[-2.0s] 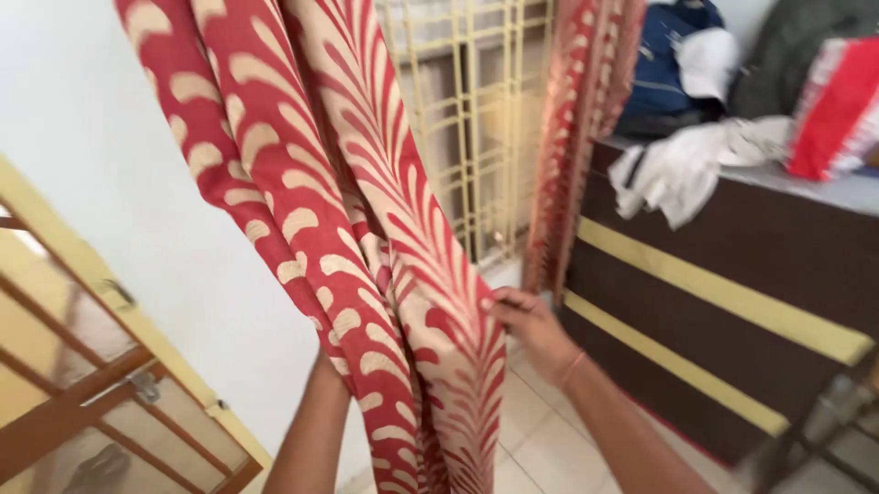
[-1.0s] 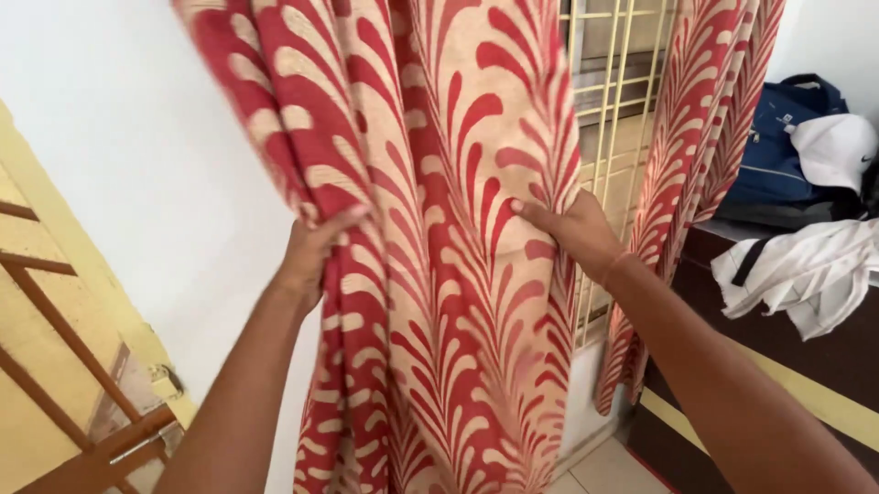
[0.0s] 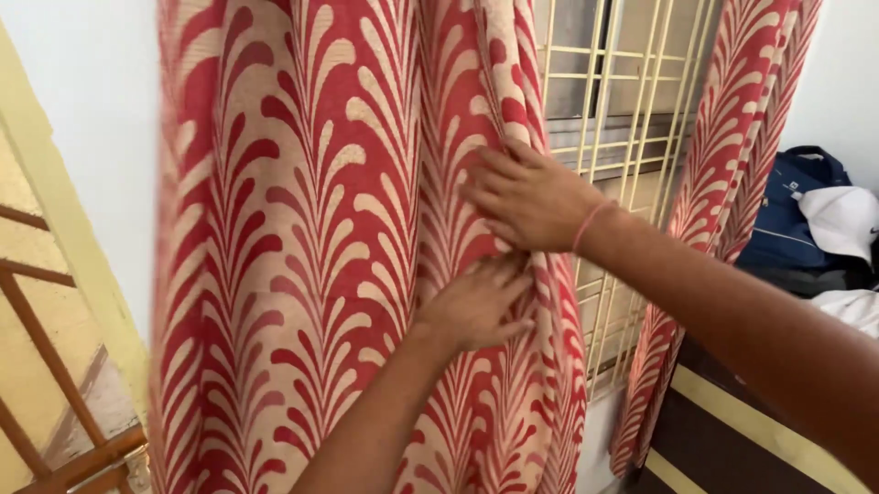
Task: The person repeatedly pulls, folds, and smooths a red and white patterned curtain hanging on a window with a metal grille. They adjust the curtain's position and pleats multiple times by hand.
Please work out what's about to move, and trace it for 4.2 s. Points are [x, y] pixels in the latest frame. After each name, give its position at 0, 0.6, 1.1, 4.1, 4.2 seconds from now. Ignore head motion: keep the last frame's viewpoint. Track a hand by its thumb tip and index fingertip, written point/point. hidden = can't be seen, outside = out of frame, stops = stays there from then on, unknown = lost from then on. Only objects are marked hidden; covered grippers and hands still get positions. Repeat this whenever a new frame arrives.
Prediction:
red and cream patterned curtain: [364, 240] [442, 228] [439, 186] [741, 54] [728, 54]
left hand: [525, 316]/[522, 262] [505, 261]/[475, 198] [459, 230]/[438, 174] [657, 189]/[660, 159] [646, 191]/[656, 168]
right hand: [485, 217]/[469, 175] [519, 173]/[489, 128] [526, 175]/[527, 137] outside outside

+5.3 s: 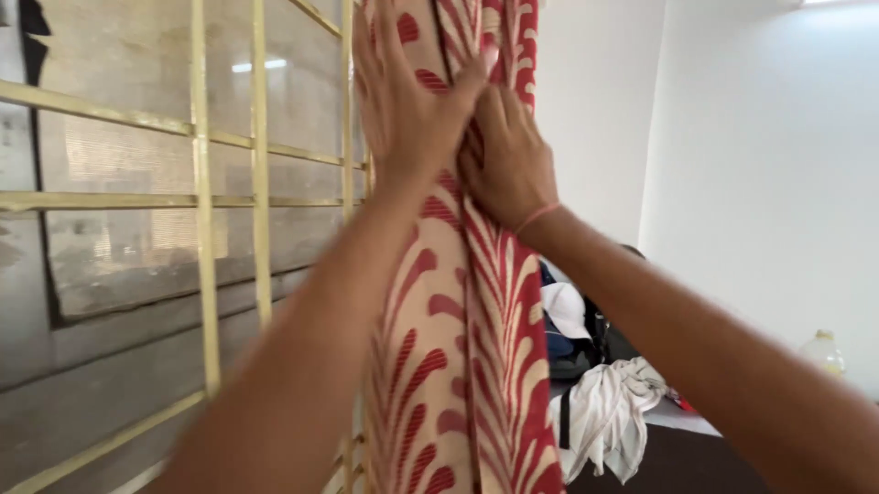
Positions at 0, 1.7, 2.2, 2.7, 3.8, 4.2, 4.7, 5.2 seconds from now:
red and cream patterned curtain: [460, 254] [522, 230] [499, 248] [523, 283] [506, 331] [557, 358] [567, 266] [560, 222]
right hand: [471, 135]/[474, 80] [486, 110]/[496, 52] [489, 331]/[529, 294] outside/[535, 490] [587, 414]/[576, 416] [558, 433]/[550, 438] [650, 234]/[595, 273] [548, 129]/[537, 130]

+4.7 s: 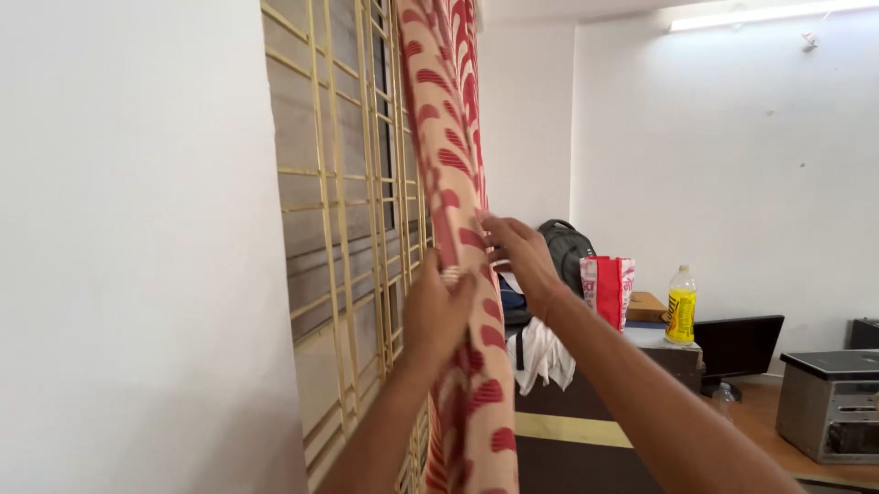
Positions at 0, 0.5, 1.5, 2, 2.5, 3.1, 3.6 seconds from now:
red and cream patterned curtain: [460, 233] [454, 216] [437, 158] [444, 152] [434, 178] [433, 191] [455, 196]
left hand: [475, 269]/[447, 253] [490, 312]/[489, 302] [489, 319]/[488, 310] unknown
right hand: [486, 218]/[476, 236] [444, 183]/[446, 177] [409, 39]/[409, 43] outside [442, 73]/[441, 71] [466, 203]/[467, 213] [510, 176]/[516, 168]

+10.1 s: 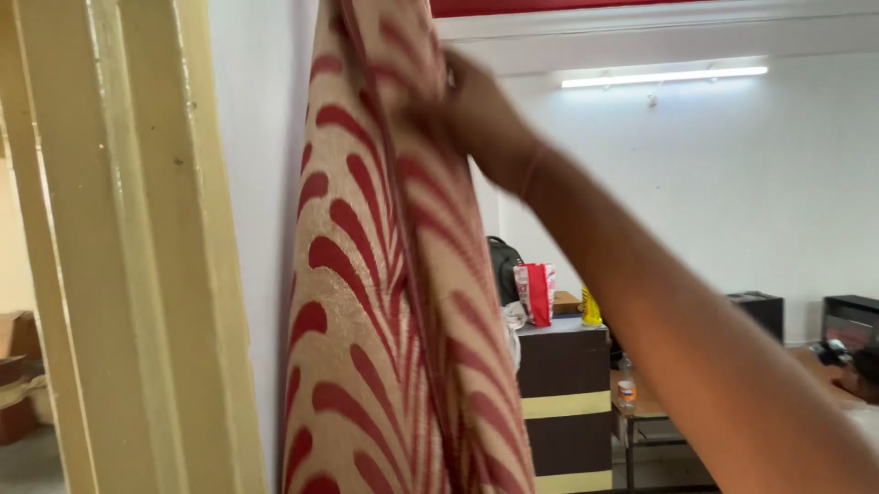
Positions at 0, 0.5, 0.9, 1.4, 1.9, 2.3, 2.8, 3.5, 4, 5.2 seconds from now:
red and cream patterned curtain: [398, 254] [351, 307] [378, 335] [370, 324] [374, 327] [379, 323] [416, 337] [431, 344] [419, 349] [442, 328]
right hand: [402, 98]/[402, 70] [377, 371]/[398, 350] [437, 358]/[403, 371] [424, 408]/[459, 356] [423, 387]/[407, 394] [379, 326]/[395, 326] [431, 284]/[417, 293] [474, 259]/[468, 279] [526, 243]/[526, 253] [481, 284]/[490, 280]

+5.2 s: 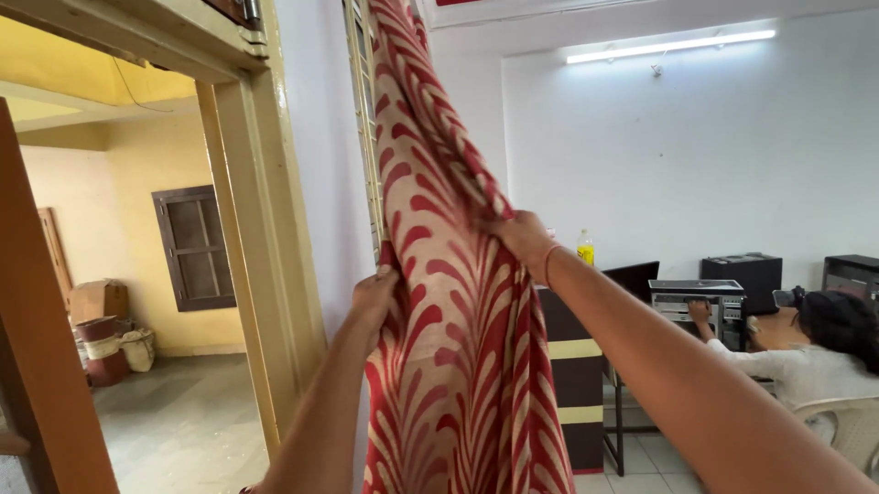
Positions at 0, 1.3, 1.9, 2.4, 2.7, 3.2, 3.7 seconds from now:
red and cream patterned curtain: [453, 261] [443, 239] [432, 243] [444, 228] [438, 225] [434, 227] [457, 235]
left hand: [389, 269]/[400, 287] [400, 284]/[388, 288] [395, 293]/[380, 303] [366, 298]/[369, 312] [377, 307]/[375, 319] [394, 336]/[374, 332] [408, 314]/[390, 325]
right hand: [475, 226]/[486, 227] [476, 212]/[473, 225] [453, 222]/[451, 240] [477, 229]/[475, 240] [476, 229]/[474, 242] [478, 225]/[474, 240] [499, 220]/[497, 228]

